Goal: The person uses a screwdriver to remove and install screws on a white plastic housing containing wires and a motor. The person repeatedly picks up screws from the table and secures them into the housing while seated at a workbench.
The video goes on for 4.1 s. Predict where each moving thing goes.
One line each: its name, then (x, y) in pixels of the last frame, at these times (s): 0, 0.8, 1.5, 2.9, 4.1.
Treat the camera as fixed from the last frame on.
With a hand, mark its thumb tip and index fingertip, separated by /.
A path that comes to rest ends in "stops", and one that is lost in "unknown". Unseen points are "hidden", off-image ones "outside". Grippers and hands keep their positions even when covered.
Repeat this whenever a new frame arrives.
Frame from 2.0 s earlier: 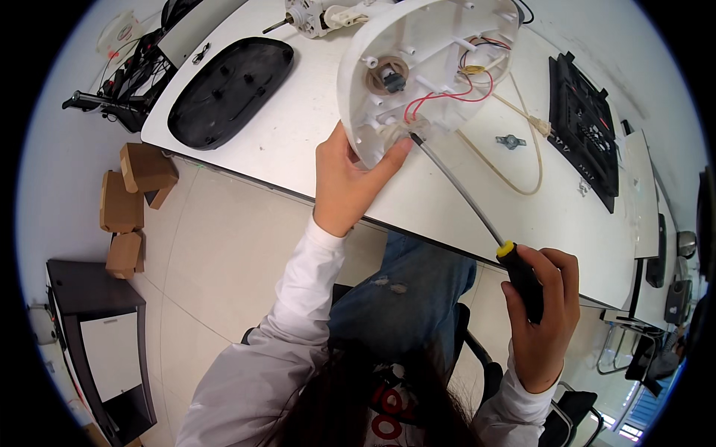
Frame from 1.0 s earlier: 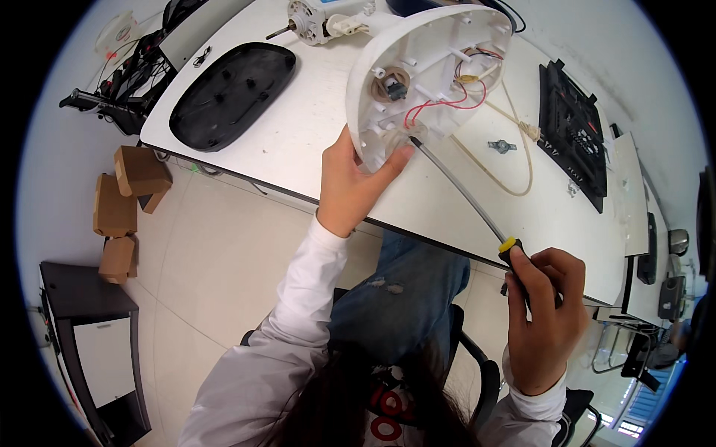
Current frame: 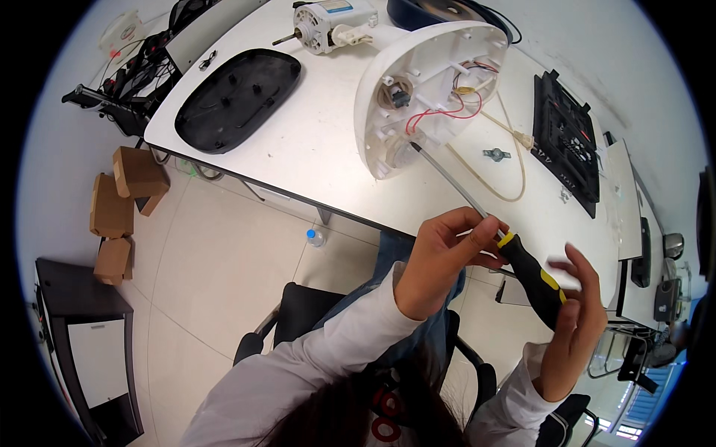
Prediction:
black and yellow screwdriver: (502, 236) (483, 248) (489, 247) (498, 238) (483, 246)
left hand: (489, 217)/(501, 227) (383, 166)/(406, 165) (398, 150)/(378, 118) stops
right hand: (574, 286)/(572, 251) (512, 322)/(535, 288) (525, 321)/(551, 288) (534, 299)/(553, 265) (498, 302)/(513, 264)

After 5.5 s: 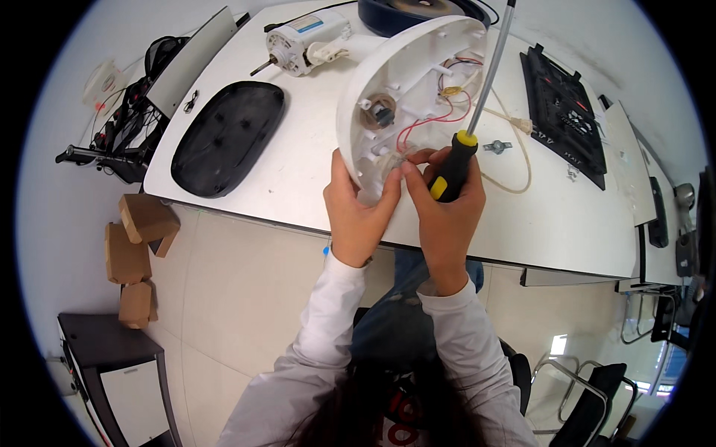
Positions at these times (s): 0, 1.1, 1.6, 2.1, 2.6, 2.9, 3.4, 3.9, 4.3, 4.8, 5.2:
black and yellow screwdriver: (468, 134) (560, 123) (555, 124) (552, 123) (553, 130) (552, 131) (558, 133) (613, 151) (490, 230) stops
white plastic fan housing with wires: (409, 101) (385, 98) (382, 97) (380, 97) (383, 97) (383, 97) (385, 97) (391, 97) stops
left hand: (397, 170)/(366, 145) (361, 174)/(332, 150) (359, 175)/(330, 152) (355, 176)/(327, 154) (358, 177)/(329, 153) (358, 175)/(330, 152) (361, 173)/(334, 149) (379, 173)/(340, 141) (380, 169)/(345, 135) (391, 171)/(347, 135) (391, 171)/(346, 134)
right hand: (409, 165)/(433, 162) (558, 146)/(572, 142) (558, 146)/(570, 141) (557, 147)/(568, 140) (558, 148)/(567, 144) (558, 148)/(568, 145) (561, 153)/(570, 145) (595, 155)/(597, 154) (507, 259)/(511, 232) (504, 262)/(508, 238) (505, 262)/(508, 238)

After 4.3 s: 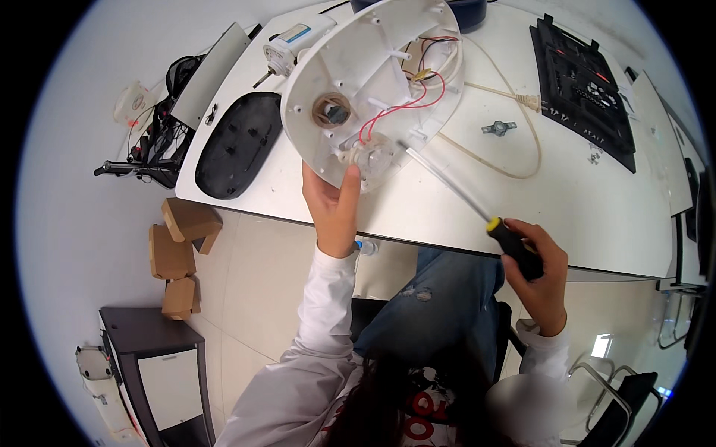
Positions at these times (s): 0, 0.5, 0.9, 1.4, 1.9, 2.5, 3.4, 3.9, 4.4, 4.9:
black and yellow screwdriver: (489, 220) (484, 221) (484, 222) (481, 224) (490, 219) (484, 225) (484, 228) (487, 223) (490, 237) (508, 231)
left hand: (356, 162)/(327, 132) (372, 163)/(330, 132) stops
right hand: (510, 253)/(512, 223) (507, 256)/(509, 229) (508, 256)/(509, 229) (503, 259)/(506, 232) (523, 249)/(521, 224) (508, 262)/(512, 234) (498, 261)/(505, 228) (514, 259)/(504, 222) (507, 278)/(505, 234) (522, 292)/(540, 255)

